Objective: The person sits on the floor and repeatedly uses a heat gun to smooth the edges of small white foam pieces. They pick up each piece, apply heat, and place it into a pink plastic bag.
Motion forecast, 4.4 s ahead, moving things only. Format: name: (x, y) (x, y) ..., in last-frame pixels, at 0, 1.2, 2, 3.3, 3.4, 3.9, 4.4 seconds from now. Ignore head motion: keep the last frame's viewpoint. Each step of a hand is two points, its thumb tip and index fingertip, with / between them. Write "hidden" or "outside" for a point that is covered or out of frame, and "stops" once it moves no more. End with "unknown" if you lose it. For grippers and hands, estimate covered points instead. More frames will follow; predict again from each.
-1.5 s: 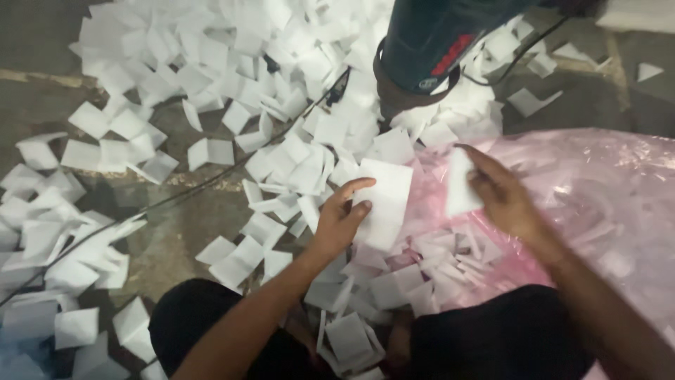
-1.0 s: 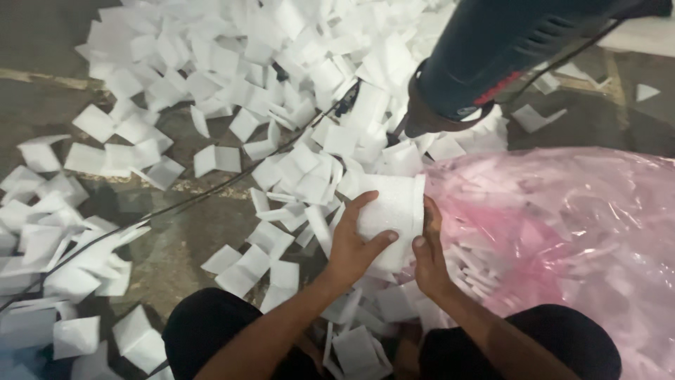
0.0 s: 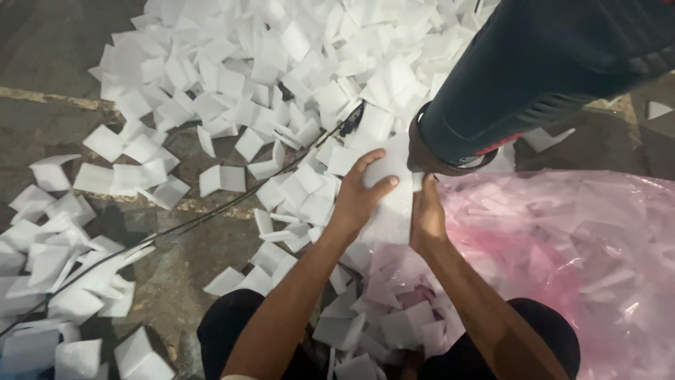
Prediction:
folded white foam piece: (388, 198) (389, 231) (390, 193) hidden hidden hidden hidden
flat white foam square: (418, 182) (421, 233) (419, 195) hidden hidden hidden hidden
folded white foam piece: hidden hidden hidden hidden hidden (373, 241) (385, 260)
flat white foam square: hidden hidden hidden hidden (433, 272) (432, 230) (423, 242)
left hand: (395, 184)/(384, 157) (395, 225)/(373, 186) (396, 185)/(373, 156) (300, 278)/(295, 273) (312, 270)/(308, 263) (357, 230)/(353, 197) (377, 258)/(368, 223)
right hand: (431, 176)/(407, 167) (427, 237)/(420, 208) (426, 203)/(417, 174) (438, 279)/(443, 264) (437, 287)/(439, 269) (434, 247)/(435, 221) (418, 266)/(430, 229)

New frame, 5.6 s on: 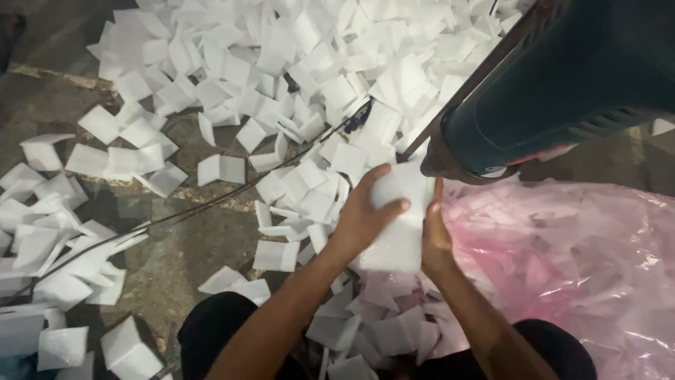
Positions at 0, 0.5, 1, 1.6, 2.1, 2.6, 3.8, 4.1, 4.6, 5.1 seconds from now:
folded white foam piece: (398, 216) (398, 243) (391, 242) (398, 168) (399, 215) (408, 281) (391, 233) (394, 267) (561, 189) hidden
flat white foam square: (430, 197) (427, 232) (421, 246) (430, 186) (428, 210) (427, 244) (420, 229) (423, 263) (581, 181) hidden
left hand: (407, 204)/(386, 165) (399, 268)/(383, 211) (398, 241)/(375, 191) (403, 155)/(380, 123) (402, 212)/(388, 175) (409, 272)/(415, 233) (407, 203)/(398, 191) (410, 235)/(402, 222) (351, 210)/(346, 200) (321, 216)/(315, 203)
right hand: (437, 202)/(435, 177) (402, 281)/(432, 223) (420, 259)/(423, 223) (442, 173)/(417, 179) (414, 245)/(433, 208) (423, 264)/(432, 212) (424, 202)/(404, 190) (434, 240)/(416, 206) (551, 215)/(540, 200) (436, 282)/(435, 261)

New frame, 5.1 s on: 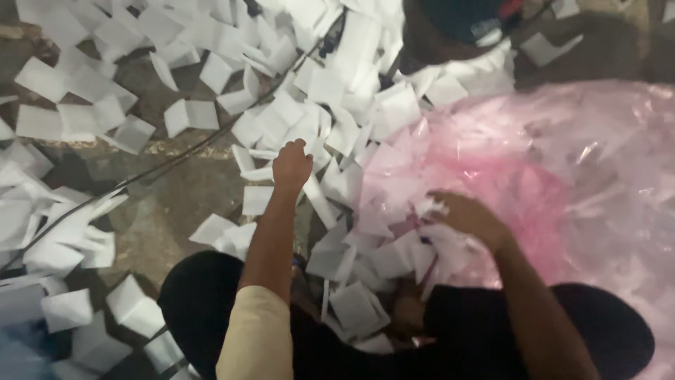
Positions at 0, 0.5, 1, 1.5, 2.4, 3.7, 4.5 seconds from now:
folded white foam piece: hidden hidden (367, 218) (392, 214) (382, 175) (379, 144) (377, 164)
flat white foam square: hidden hidden hidden (441, 210) (418, 163) (412, 116) (413, 161)
left hand: (312, 160)/(304, 147) (336, 155)/(334, 128) (359, 201)/(360, 197) (393, 230)/(388, 210) (380, 191)/(367, 145) (387, 131)/(374, 91) (382, 185)/(346, 123)
right hand: (433, 215)/(432, 194) (419, 254)/(415, 239) (440, 224)/(439, 219) (439, 231)/(438, 226) (421, 168)/(424, 149) (419, 122)/(415, 96) (394, 188)/(415, 139)

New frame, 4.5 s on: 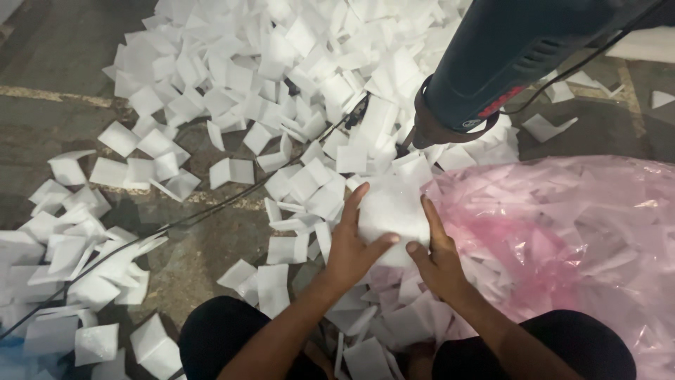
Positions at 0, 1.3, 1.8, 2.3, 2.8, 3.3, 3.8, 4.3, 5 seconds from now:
folded white foam piece: (393, 218) (395, 190) (406, 237) hidden hidden hidden hidden hidden hidden
flat white foam square: (425, 216) (424, 187) (423, 233) hidden hidden hidden hidden hidden hidden
folded white foam piece: (287, 249) (287, 249) (287, 249) (287, 249) (330, 253) (418, 222) (397, 230) (416, 239) (415, 234)
flat white foam square: hidden hidden hidden hidden hidden (460, 218) (436, 239) (458, 233) (468, 266)
left hand: (398, 236)/(367, 184) (396, 181)/(385, 156) (386, 241)/(377, 218) (296, 236)/(295, 234) (328, 236)/(326, 222) (397, 214)/(402, 198) (373, 214)/(367, 198) (397, 234)/(395, 211) (381, 222)/(404, 208)
right hand: (409, 240)/(426, 197) (410, 218)/(428, 177) (433, 236)/(431, 215) (535, 223)/(532, 212) (442, 297)/(441, 280) (463, 215)/(464, 191) (428, 247)/(425, 226) (439, 247)/(436, 220) (456, 227)/(446, 214)

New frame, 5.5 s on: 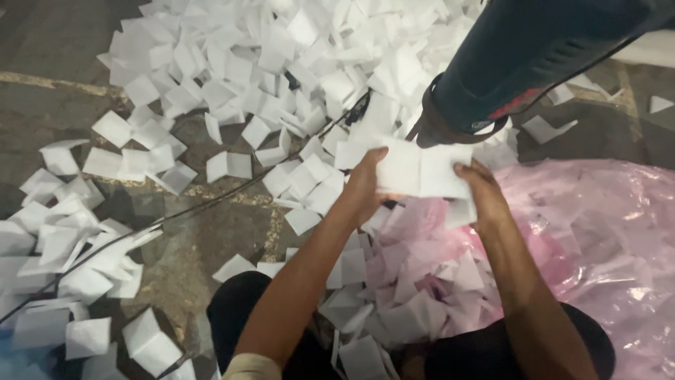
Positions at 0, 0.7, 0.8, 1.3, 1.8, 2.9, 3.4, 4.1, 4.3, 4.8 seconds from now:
folded white foam piece: (422, 171) (417, 208) (418, 209) (397, 252) (406, 211) (397, 224) (399, 188) (390, 216) (389, 221) (397, 179)
flat white foam square: (460, 212) hidden hidden hidden (467, 232) (427, 197) (427, 171) (423, 220) (419, 225) (428, 186)
left hand: (384, 149)/(402, 152) (392, 202)/(400, 206) (391, 204)/(399, 205) (375, 202)/(415, 226) (395, 220)/(384, 186) (404, 218)/(392, 188) (408, 168)/(394, 146) (401, 253)/(380, 187) (401, 234)/(379, 184) (402, 164)/(384, 152)
right hand: (457, 167)/(450, 156) (438, 209)/(436, 199) (437, 211)/(435, 201) (428, 266)/(438, 249) (480, 215)/(479, 197) (443, 208)/(420, 190) (441, 166)/(415, 155) (407, 257)/(428, 206) (409, 250)/(426, 206) (442, 182)/(414, 177)

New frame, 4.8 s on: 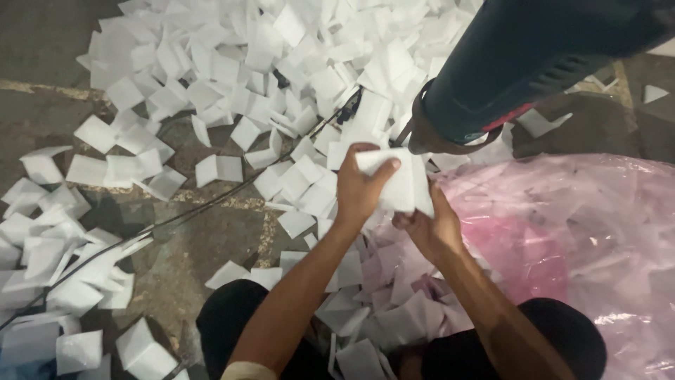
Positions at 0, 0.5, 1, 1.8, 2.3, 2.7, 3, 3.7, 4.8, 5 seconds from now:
folded white foam piece: (390, 177) (393, 162) (383, 216) hidden hidden hidden hidden hidden hidden hidden
flat white foam square: (422, 186) (421, 174) (407, 213) hidden hidden hidden hidden hidden hidden hidden
folded white foam piece: hidden hidden hidden hidden (337, 208) (389, 214) (398, 226) (385, 234) (386, 228) (384, 225)
flat white foam square: hidden hidden hidden hidden hidden (465, 231) (445, 223) (416, 212) (416, 217) (414, 220)
left hand: (394, 164)/(376, 151) (397, 143)/(381, 134) (383, 204)/(371, 187) (339, 214)/(345, 197) (338, 220)/(340, 214) (378, 221)/(387, 205) (376, 228)/(388, 212) (393, 232)/(376, 195) (393, 243)/(382, 202) (392, 246)/(372, 193)
right hand: (437, 182)/(408, 177) (434, 162)/(410, 152) (402, 232)/(411, 196) (469, 244)/(470, 234) (445, 278)/(465, 253) (452, 236)/(450, 230) (452, 215)/(449, 196) (431, 223)/(414, 197) (401, 254)/(422, 206) (401, 256)/(421, 204)

